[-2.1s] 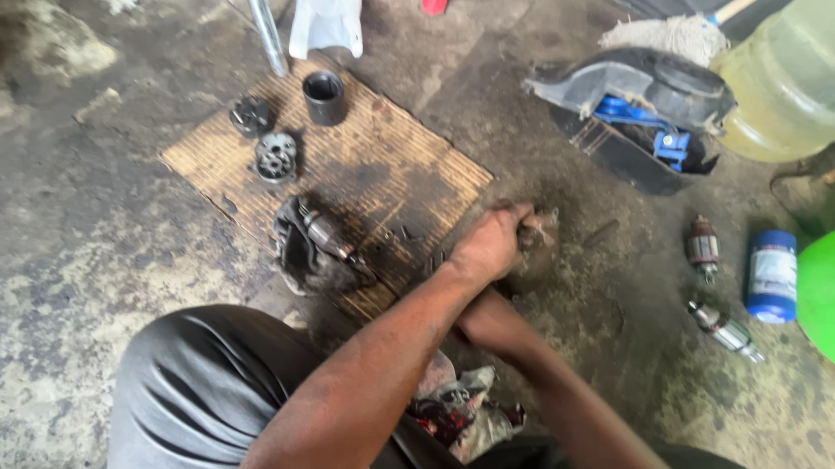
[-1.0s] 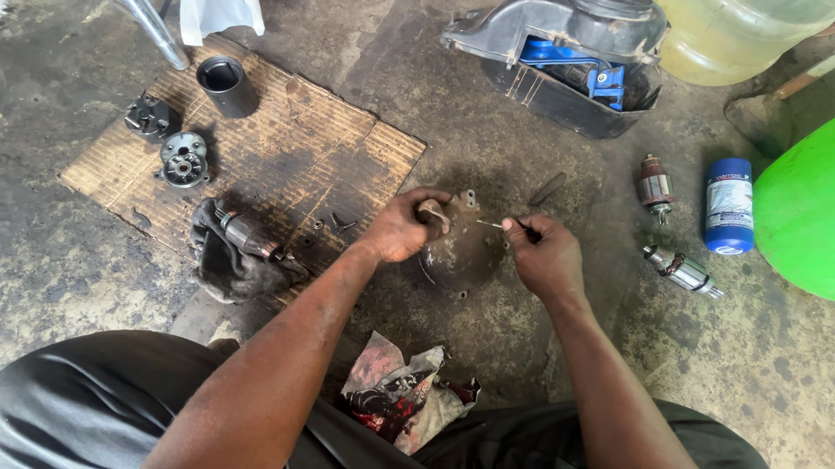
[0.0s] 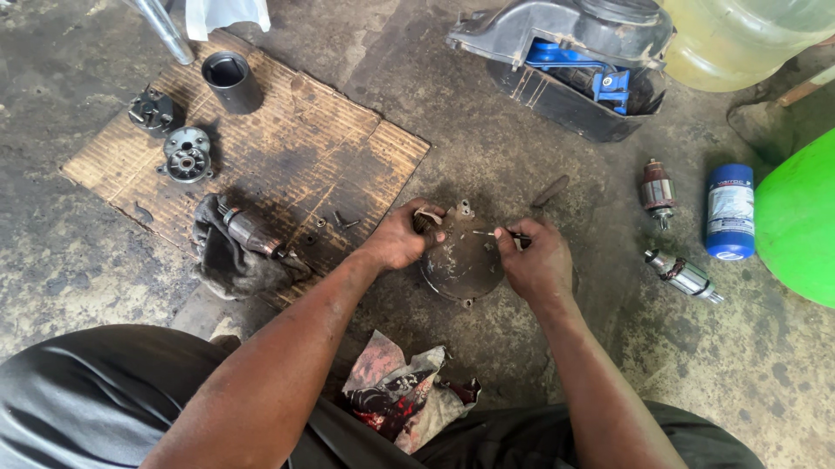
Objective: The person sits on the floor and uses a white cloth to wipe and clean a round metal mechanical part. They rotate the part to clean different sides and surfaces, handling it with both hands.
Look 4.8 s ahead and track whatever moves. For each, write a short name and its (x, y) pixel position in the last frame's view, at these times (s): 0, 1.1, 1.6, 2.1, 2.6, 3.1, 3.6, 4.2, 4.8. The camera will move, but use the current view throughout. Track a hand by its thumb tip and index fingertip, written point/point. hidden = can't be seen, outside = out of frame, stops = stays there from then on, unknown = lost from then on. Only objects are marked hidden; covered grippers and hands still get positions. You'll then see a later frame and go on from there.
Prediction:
small thin screwdriver: (506, 236) (509, 240) (509, 235) (517, 237) (511, 244) (531, 228) (557, 217) (528, 245) (523, 243)
right hand: (498, 231)/(510, 233) (502, 234)/(514, 236) (501, 232)/(512, 234) (506, 233)/(522, 238) (507, 231)/(521, 260) (533, 229)/(524, 218) (542, 210)/(543, 208) (523, 254)/(530, 233) (518, 249)/(516, 233)

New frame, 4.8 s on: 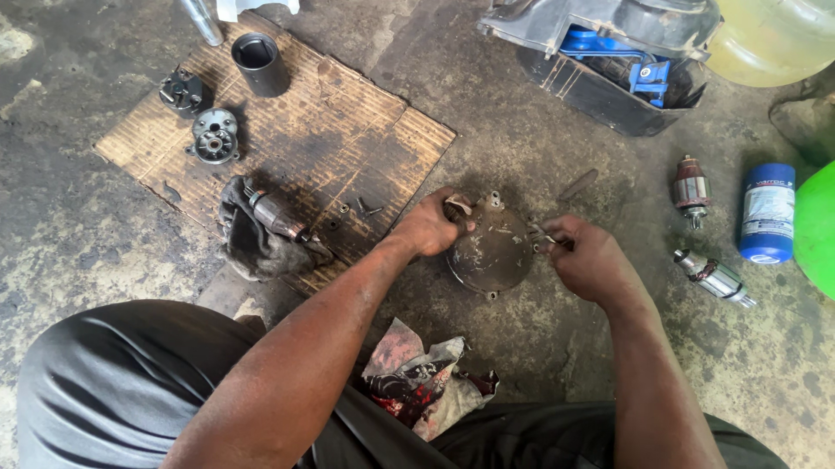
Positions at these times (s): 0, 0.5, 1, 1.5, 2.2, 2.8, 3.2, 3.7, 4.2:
small thin screwdriver: (552, 238) (536, 233) (512, 232) (515, 231) (511, 232) (497, 232) (508, 236) (513, 242) (520, 246)
right hand: (546, 244)/(544, 229) (528, 236)/(527, 228) (510, 233)/(508, 222) (510, 232)/(510, 220) (506, 235)/(504, 224) (499, 232)/(495, 222) (507, 241)/(507, 230) (513, 244)/(510, 240) (517, 250)/(514, 244)

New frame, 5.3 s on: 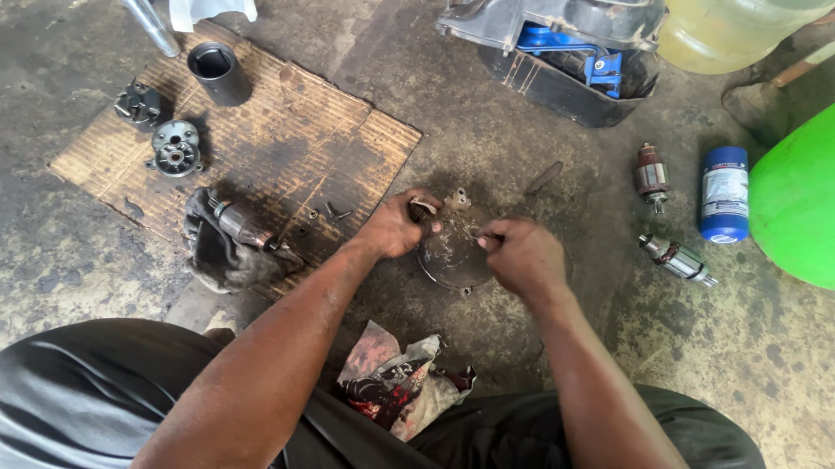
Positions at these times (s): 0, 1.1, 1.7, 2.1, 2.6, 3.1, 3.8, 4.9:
small thin screwdriver: (491, 237) (480, 235) (467, 241) (506, 237) (512, 228) (511, 220) (378, 279) hidden
right hand: (483, 239)/(481, 235) (474, 239)/(476, 231) (463, 245)/(461, 238) (506, 239)/(495, 234) (490, 230)/(497, 230) (488, 229)/(496, 219) (396, 327)/(386, 276) (471, 225)/(499, 241)

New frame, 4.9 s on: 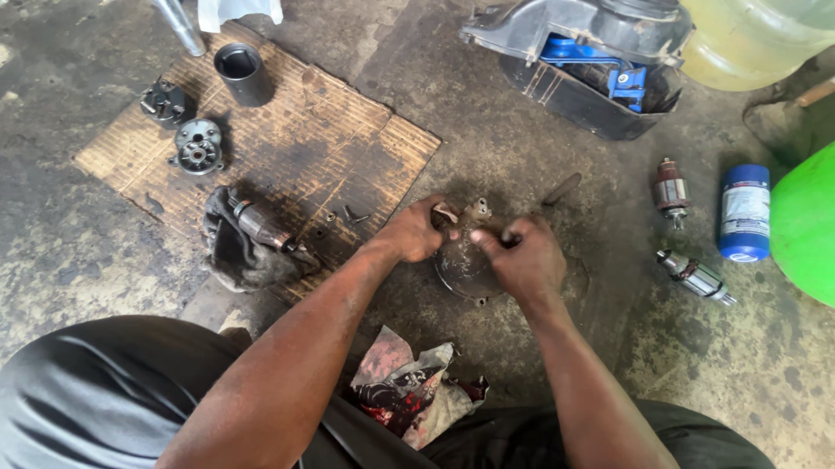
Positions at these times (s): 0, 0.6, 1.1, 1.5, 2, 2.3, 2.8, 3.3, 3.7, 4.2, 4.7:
flat metal scraper blade: hidden hidden hidden (605, 278) (569, 275) (569, 248) (550, 242) (516, 277) (506, 268) (508, 264) (515, 271)
left hand: (459, 237)/(453, 208) (458, 235)/(450, 204) (461, 233)/(449, 204) (459, 232)/(449, 207) (460, 231)/(446, 204) (460, 233)/(446, 202) (463, 231)/(443, 195) (474, 253)/(434, 184) (474, 252)/(437, 188) (472, 254)/(436, 191) (470, 255)/(440, 198)
right hand: (484, 232)/(512, 248) (544, 212)/(548, 228) (517, 230)/(532, 234) (515, 231)/(527, 233) (560, 274)/(595, 273) (570, 245)/(583, 230) (557, 235)/(538, 232) (513, 282)/(514, 273) (506, 282)/(504, 266) (506, 273)/(504, 261) (516, 280)/(513, 268)

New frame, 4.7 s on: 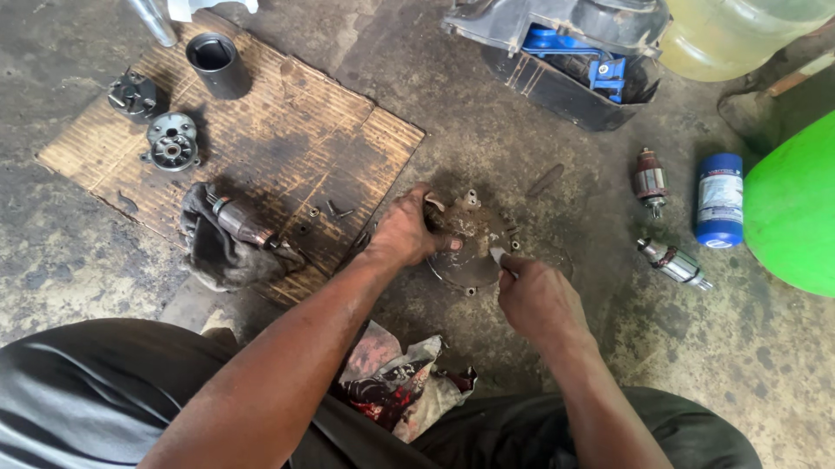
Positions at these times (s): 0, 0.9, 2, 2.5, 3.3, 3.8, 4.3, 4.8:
flat metal scraper blade: (504, 263) (507, 245) (500, 235) (501, 239) (485, 242) (478, 245) (474, 260) (475, 263)
right hand: (505, 272)/(502, 260) (508, 251)/(508, 242) (503, 243)/(500, 233) (506, 244)/(504, 242) (487, 252)/(484, 240) (481, 255)/(478, 245) (478, 264)/(475, 256) (479, 270)/(475, 258)

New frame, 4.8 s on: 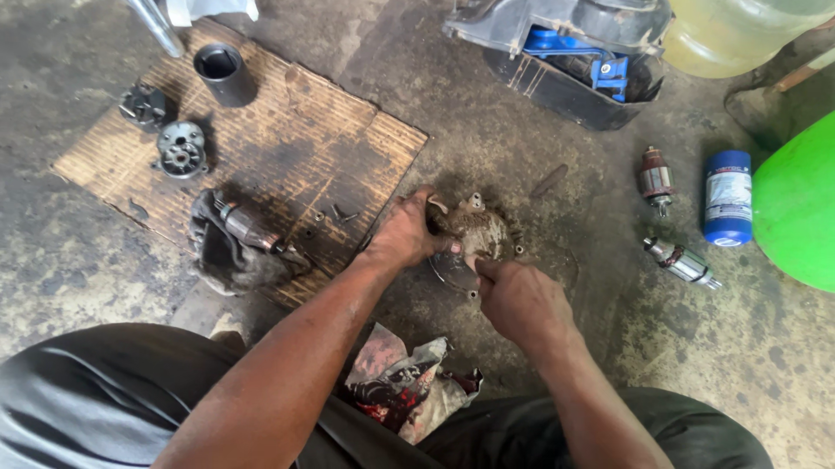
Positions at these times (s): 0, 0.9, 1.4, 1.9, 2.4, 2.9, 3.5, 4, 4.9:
round dirty metal cover: (471, 245) (469, 248) (466, 248) (464, 247) (465, 247) (469, 248) (469, 247) (471, 244) (460, 201)
flat metal scraper blade: (476, 266) (491, 254) (487, 242) (488, 236) (496, 237) (515, 241) (495, 238) (525, 223) (548, 195)
left hand: (457, 253)/(428, 192) (457, 253)/(424, 190) (455, 253)/(425, 191) (455, 253)/(429, 194) (454, 255)/(426, 194) (454, 252)/(428, 181) (455, 249)/(425, 186) (435, 213)/(442, 208) (471, 216)/(456, 176)
right hand: (481, 273)/(476, 261) (493, 264)/(491, 251) (493, 249)/(489, 240) (490, 241)/(487, 228) (499, 240)/(495, 228) (514, 253)/(517, 230) (488, 245)/(494, 229) (522, 228)/(533, 223) (538, 206)/(536, 203)

